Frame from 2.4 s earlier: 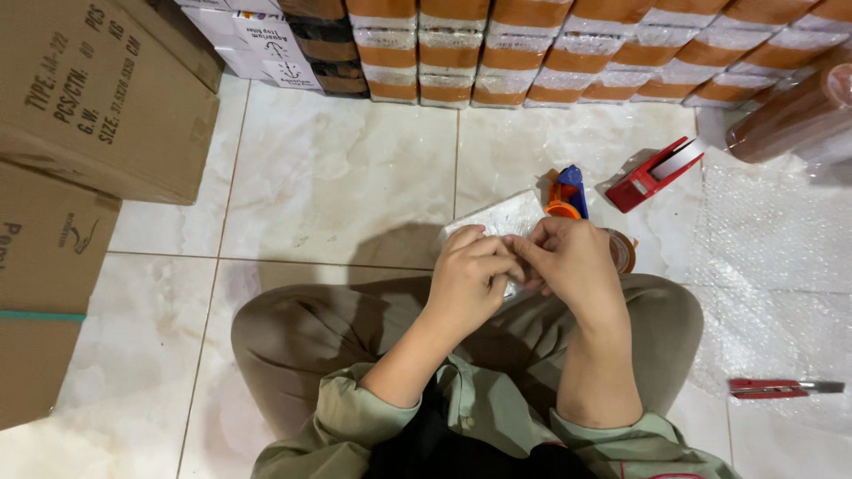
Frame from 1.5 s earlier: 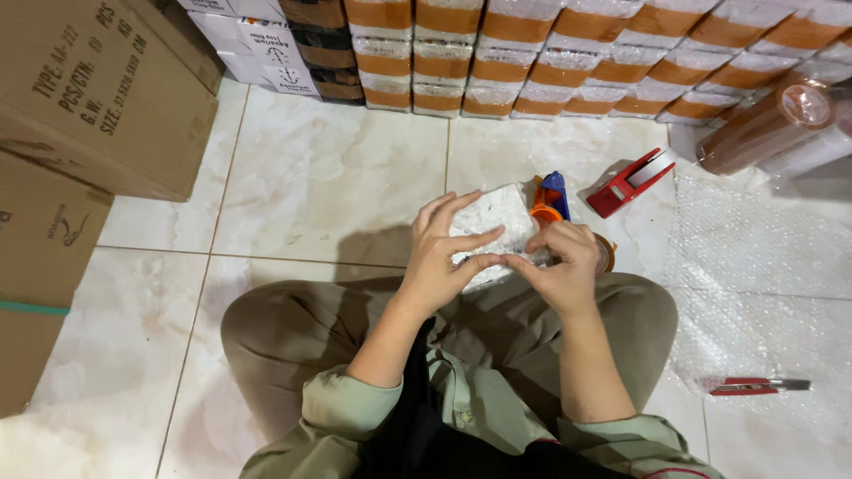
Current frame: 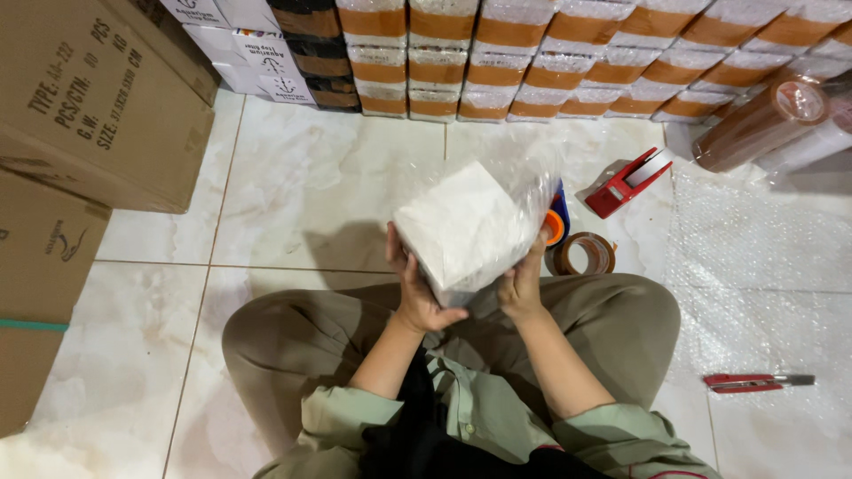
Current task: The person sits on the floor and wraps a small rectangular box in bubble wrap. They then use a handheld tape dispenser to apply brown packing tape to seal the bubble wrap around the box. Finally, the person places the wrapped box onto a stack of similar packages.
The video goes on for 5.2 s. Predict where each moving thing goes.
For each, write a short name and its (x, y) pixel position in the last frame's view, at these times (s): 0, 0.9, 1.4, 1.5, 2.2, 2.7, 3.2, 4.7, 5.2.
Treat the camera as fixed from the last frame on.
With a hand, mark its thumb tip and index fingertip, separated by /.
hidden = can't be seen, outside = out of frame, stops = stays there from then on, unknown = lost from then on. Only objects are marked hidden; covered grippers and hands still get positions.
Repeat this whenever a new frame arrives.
small white box in bubble wrap: (466, 233) (452, 247) (448, 241) (452, 238) (447, 236) (445, 241) (448, 251) (469, 254) (471, 250)
left hand: (472, 320)/(417, 255) (451, 252)/(438, 230) (440, 277)/(432, 242) (454, 278)/(434, 247) (457, 267)/(435, 241) (440, 240)/(420, 226) (441, 252)/(444, 196) (462, 265)/(485, 261) (461, 259)/(486, 256)
right hand: (507, 267)/(530, 222) (461, 241)/(466, 211) (496, 253)/(528, 218) (490, 256)/(514, 229) (474, 261)/(479, 214) (459, 218)/(489, 189) (464, 226)/(460, 206) (618, 187)/(622, 195) (605, 201)/(608, 201)

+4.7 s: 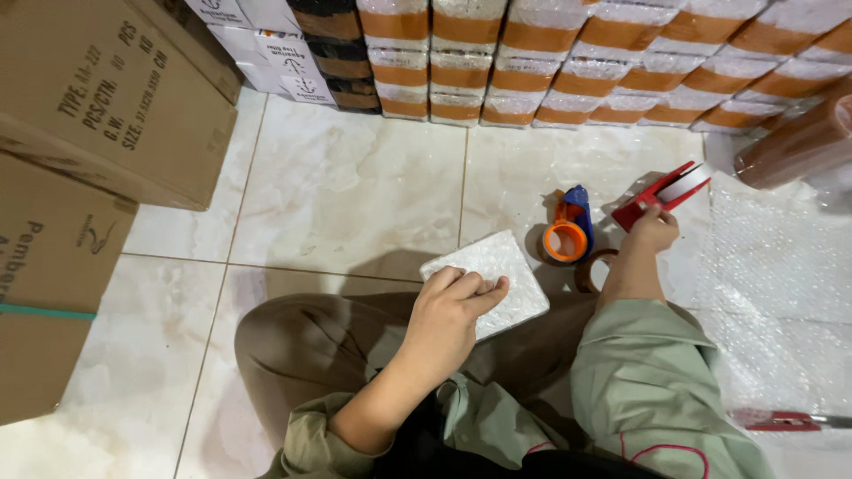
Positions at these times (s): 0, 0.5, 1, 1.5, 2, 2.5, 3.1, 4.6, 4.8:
small white box in bubble wrap: (490, 282) (491, 278) (492, 282) (490, 269) (480, 258) (481, 248) (492, 245) (385, 207) (391, 213)
blue and orange handheld tape dispenser: (570, 226) (570, 226) (570, 226) (570, 226) (569, 224) (573, 221) (561, 269) (469, 275) (495, 277)
left hand: (482, 293)/(506, 290) (481, 287)/(508, 285) (484, 292)/(511, 289) (485, 290)/(499, 312) (463, 249)/(479, 238) (482, 232)/(484, 221) (503, 267)/(518, 241) (456, 300)/(478, 237) (474, 296)/(496, 245)
right hand: (654, 201)/(658, 209) (639, 215)/(642, 215) (584, 178)/(577, 179) (496, 276)/(539, 288) (557, 231)/(571, 211) (579, 229)/(592, 224) (588, 308)/(540, 251) (475, 306)/(461, 263) (496, 306)/(480, 257)

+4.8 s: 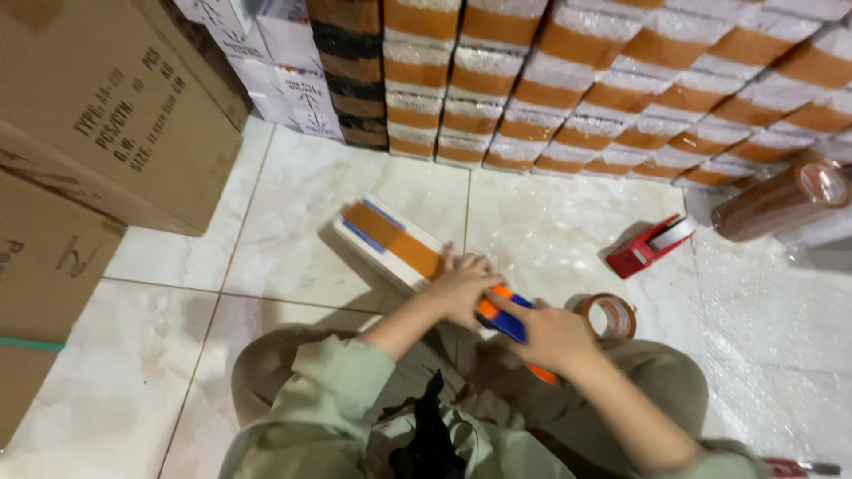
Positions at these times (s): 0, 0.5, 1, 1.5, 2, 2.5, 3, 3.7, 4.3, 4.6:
small white box in bubble wrap: (399, 249) (467, 299) (355, 230) (365, 243) (341, 235) stops
blue and orange handheld tape dispenser: (509, 317) (535, 326) (398, 255) (447, 315) (424, 298) (479, 324) (495, 300) (464, 302) (496, 281) (491, 284)
nearly used-up brown tape roll: hidden hidden hidden hidden hidden hidden (477, 326) (447, 321) stops
left hand: (481, 335)/(503, 285) (438, 302)/(465, 251) (344, 242)/(362, 219) (309, 218)/(319, 195) (396, 311)/(421, 253) (394, 306)/(423, 253) (474, 312)/(472, 293) (448, 303)/(440, 292) (443, 309)/(443, 291) (441, 312)/(439, 291)
right hand: (508, 346)/(491, 296) (534, 364)/(509, 295) (397, 291)/(390, 241) (452, 343)/(436, 302) (432, 324)/(415, 287) (439, 309)/(441, 303) (485, 306)/(512, 286) (457, 318)/(486, 283) (502, 282)/(518, 276) (537, 280)/(575, 277)

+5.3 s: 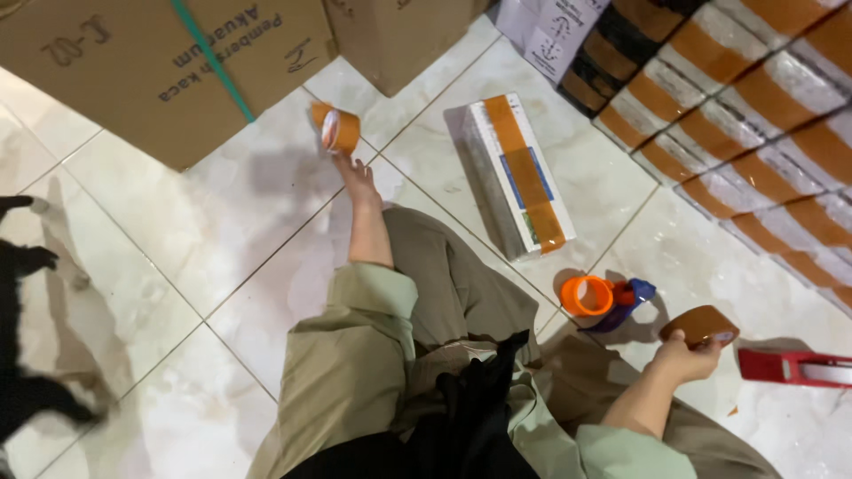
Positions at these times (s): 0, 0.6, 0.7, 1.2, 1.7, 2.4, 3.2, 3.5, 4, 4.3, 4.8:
nearly used-up brown tape roll: (339, 130) (321, 122) stops
full brown packing tape roll: (699, 329) (591, 308) (586, 296) (593, 308) (631, 312) (602, 308) (612, 298) (589, 306) (580, 311) (571, 294) (571, 305)
left hand: (340, 157)/(339, 148) (577, 348)/(598, 268) (570, 326)/(584, 272) (556, 275)/(589, 362) (583, 331)/(583, 305) (578, 339)/(583, 312) (560, 285)/(561, 287) (546, 286)/(546, 286) (543, 289)/(543, 290) (537, 267)/(537, 267) (541, 271)/(542, 274)
right hand: (678, 333)/(705, 331) (588, 315)/(599, 301) (579, 326)/(594, 308) (592, 340)/(601, 328) (643, 313)/(640, 301) (597, 318)/(611, 298) (568, 311)/(589, 309) (549, 312)/(559, 316) (549, 324)/(548, 311) (546, 324)/(552, 314) (548, 319)/(578, 291)

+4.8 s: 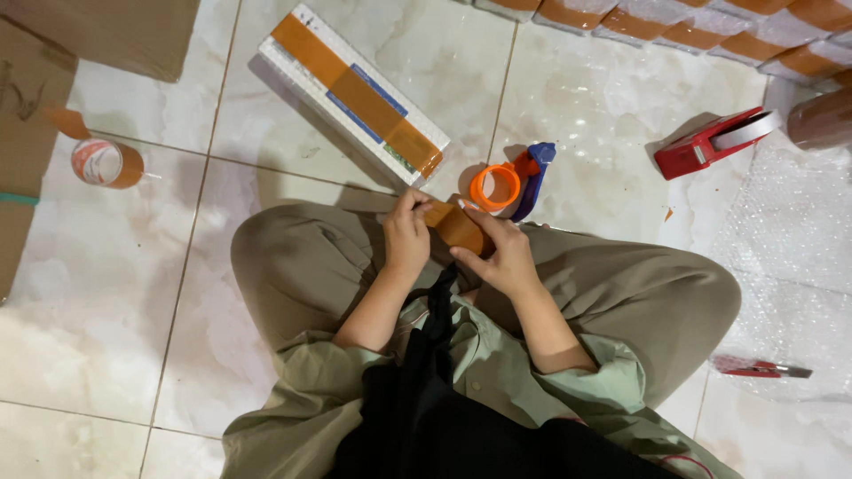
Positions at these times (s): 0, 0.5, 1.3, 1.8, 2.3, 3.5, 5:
small white box in bubble wrap: (354, 97) (354, 97) (354, 97) (354, 97) (354, 97) (362, 102) (381, 121)
blue and orange handheld tape dispenser: (515, 181) (520, 179) (490, 204) (479, 230) (488, 267) (484, 197) (500, 203)
full brown packing tape roll: (463, 229) (460, 242) (460, 246) (466, 266) (470, 291) hidden hidden
left hand: (425, 203)/(428, 205) (439, 211)/(442, 220) (428, 205)/(433, 209) (435, 213)/(443, 216) (436, 237)/(443, 246) (367, 80)/(360, 83) (341, 124)/(365, 60)
right hand: (450, 255)/(463, 211) (523, 188)/(530, 188) (485, 232)/(511, 185) (473, 259)/(498, 206) (490, 295)/(516, 250) (492, 235)/(484, 186) (524, 249)/(497, 186)

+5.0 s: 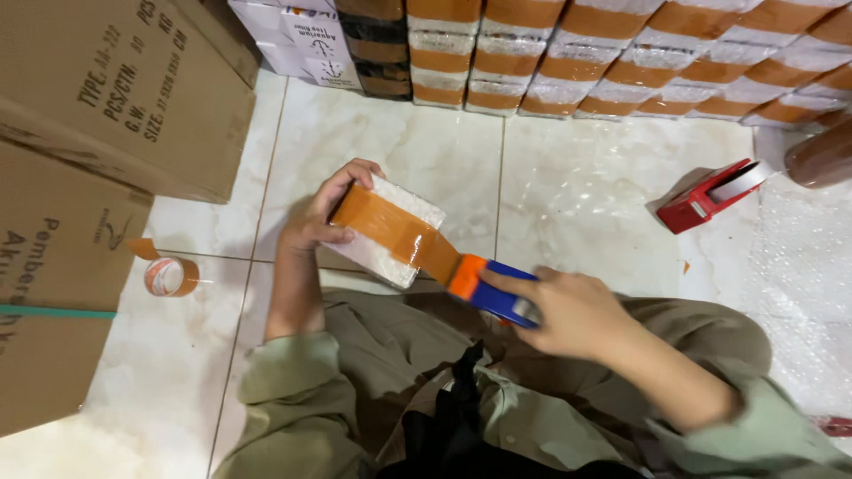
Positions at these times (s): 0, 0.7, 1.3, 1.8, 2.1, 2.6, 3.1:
small white box in bubble wrap: (386, 230) (418, 258) (479, 268) (471, 262) (466, 271) (466, 210) hidden
blue and orange handheld tape dispenser: (493, 290) (555, 247) (570, 238) stops
full brown packing tape roll: hidden (557, 268) (570, 252) (570, 252) (570, 252) (570, 252) hidden
left hand: (351, 242)/(368, 190) (397, 270)/(392, 214) (472, 300)/(451, 267) (425, 235)/(418, 202) (397, 220)/(395, 218) (310, 209)/(288, 139) (329, 173)/(301, 153)
right hand: (518, 331)/(487, 276) (560, 254)/(556, 212) (524, 270)/(529, 213) (522, 278)/(542, 229) (489, 312)/(551, 249) (595, 339)/(671, 251) unknown

